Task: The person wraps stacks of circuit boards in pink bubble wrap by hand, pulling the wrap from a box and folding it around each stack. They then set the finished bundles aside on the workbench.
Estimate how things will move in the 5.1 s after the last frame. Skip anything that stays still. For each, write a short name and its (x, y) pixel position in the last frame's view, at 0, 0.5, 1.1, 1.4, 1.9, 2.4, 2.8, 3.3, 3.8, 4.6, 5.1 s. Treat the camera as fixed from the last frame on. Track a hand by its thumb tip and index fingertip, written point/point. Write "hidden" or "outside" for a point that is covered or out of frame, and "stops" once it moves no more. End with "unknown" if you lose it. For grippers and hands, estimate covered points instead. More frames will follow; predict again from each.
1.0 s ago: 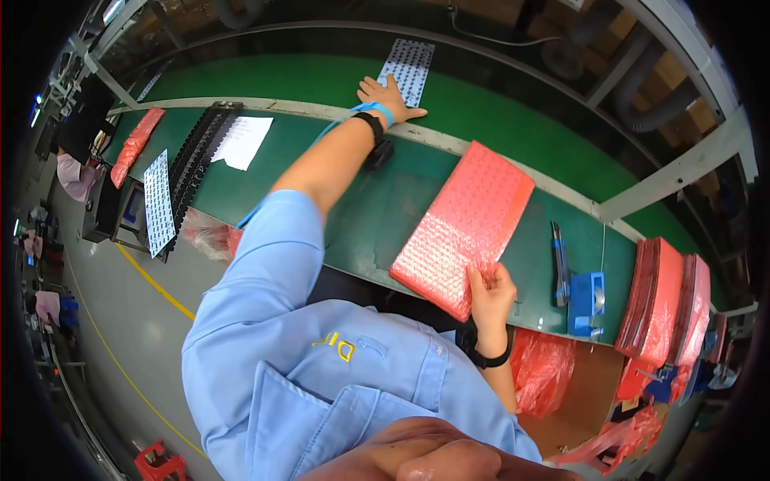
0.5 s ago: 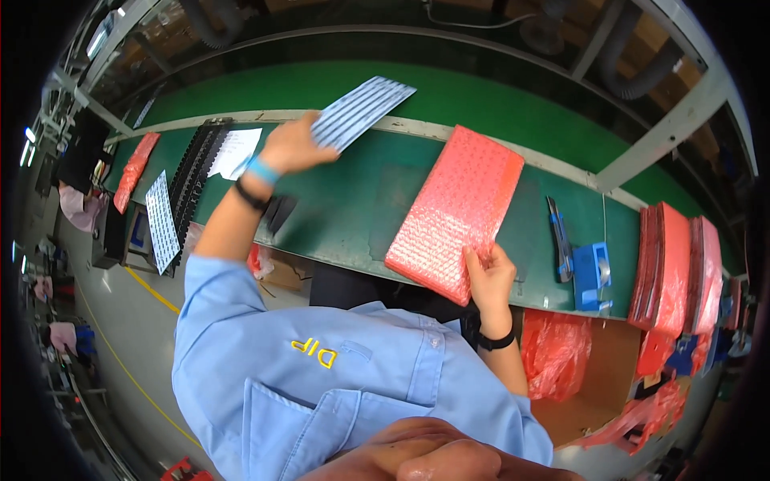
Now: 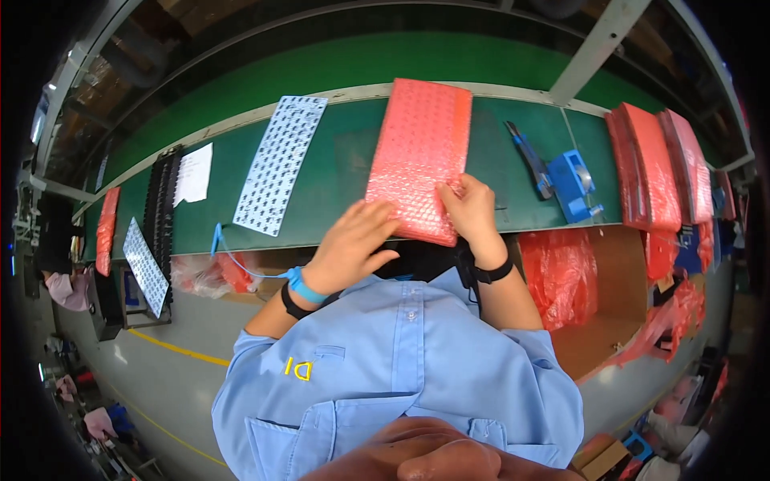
pink bubble-wrapped stack of circuit boards: (420, 160) (422, 158) (424, 157) (425, 159) (415, 160) (415, 159) (423, 158) (448, 157) (401, 220) (403, 230) (405, 230)
strip of clear tape: hidden hidden (589, 217) (594, 216) (443, 182) (411, 174) hidden hidden hidden hidden hidden
left hand: (383, 248)/(389, 216) (398, 240)/(409, 208) (397, 237)/(407, 210) (398, 237)/(406, 209) (405, 241)/(413, 206) (414, 247)/(420, 211) (414, 245)/(420, 208) (396, 242)/(372, 204) (323, 235)/(302, 215) (319, 250)/(296, 233) (319, 252)/(295, 234)
right hand: (440, 184)/(452, 190) (594, 187)/(596, 199) (602, 221)/(602, 235) (592, 219)/(597, 231) (449, 190)/(479, 180) (419, 178)/(435, 159) (433, 109)/(448, 84) (489, 93)/(495, 70) (471, 226)/(502, 194) (470, 248)/(478, 251) (468, 245)/(481, 236)

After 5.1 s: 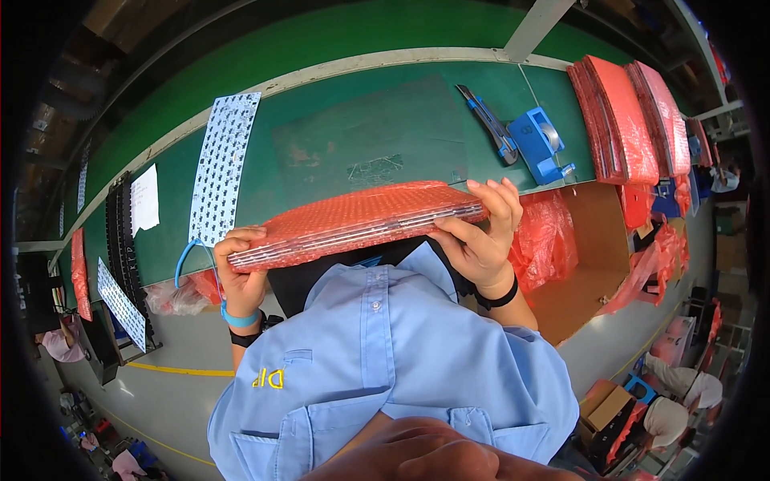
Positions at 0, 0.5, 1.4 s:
pink bubble-wrapped stack of circuit boards: (359, 224) (359, 224) (652, 136)
left hand: (274, 260)/(246, 246) (273, 259)/(245, 245) (284, 207)/(240, 160)
right hand: (431, 229)/(444, 220) (431, 222)/(445, 198) (670, 209)/(676, 187)

